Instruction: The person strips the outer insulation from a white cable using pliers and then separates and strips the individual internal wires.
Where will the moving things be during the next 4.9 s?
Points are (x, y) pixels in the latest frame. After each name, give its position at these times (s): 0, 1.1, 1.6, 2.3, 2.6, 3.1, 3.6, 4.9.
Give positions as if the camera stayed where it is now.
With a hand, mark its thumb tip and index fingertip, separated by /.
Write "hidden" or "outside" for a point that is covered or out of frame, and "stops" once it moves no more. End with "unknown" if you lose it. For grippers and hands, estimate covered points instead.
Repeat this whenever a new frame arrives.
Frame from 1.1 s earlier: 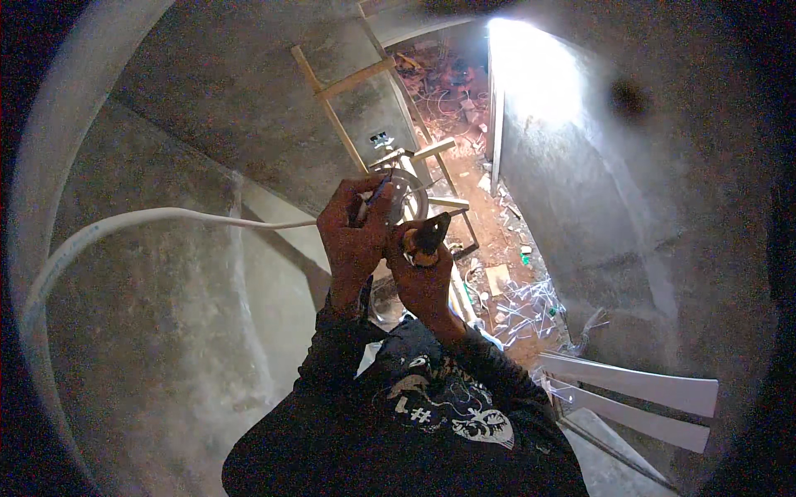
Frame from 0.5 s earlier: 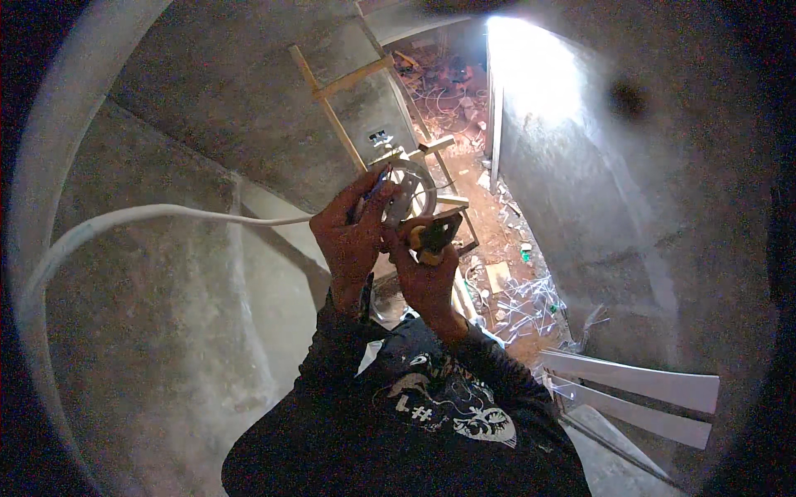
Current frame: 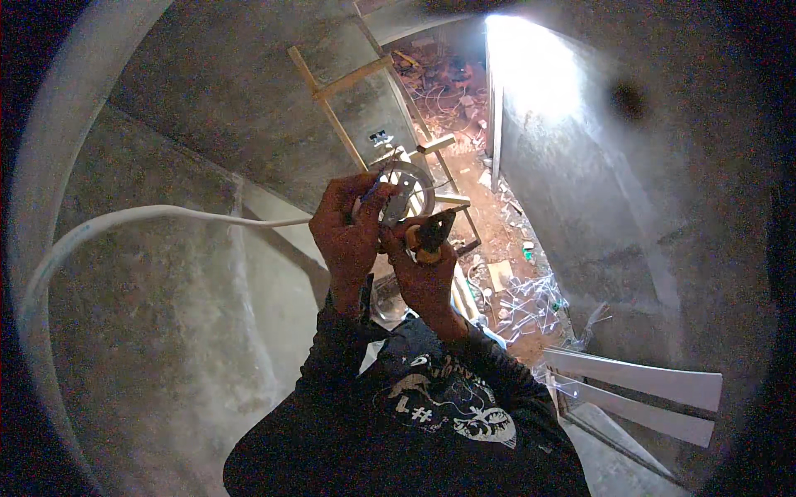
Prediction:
yellow-handled pliers: (429, 236) (429, 239) (414, 245) (421, 252) (422, 242) (428, 255) (458, 241) (517, 356)
round recessed light fixture: (405, 193) (410, 199) (400, 205) (399, 210) (397, 199) (402, 198) (409, 200) (402, 208)
left hand: (382, 184)/(371, 178) (385, 187)/(374, 181) (372, 186)/(361, 181) (374, 186)/(366, 183) (372, 178)/(362, 175) (374, 169)/(363, 166) (377, 172)/(368, 170) (373, 181)/(365, 176)
right hand: (391, 232)/(398, 228) (393, 241)/(400, 235) (381, 246)/(387, 235) (379, 248)/(389, 235) (380, 247)/(388, 232) (388, 249)/(393, 238) (413, 237)/(421, 229) (513, 343)/(515, 342)

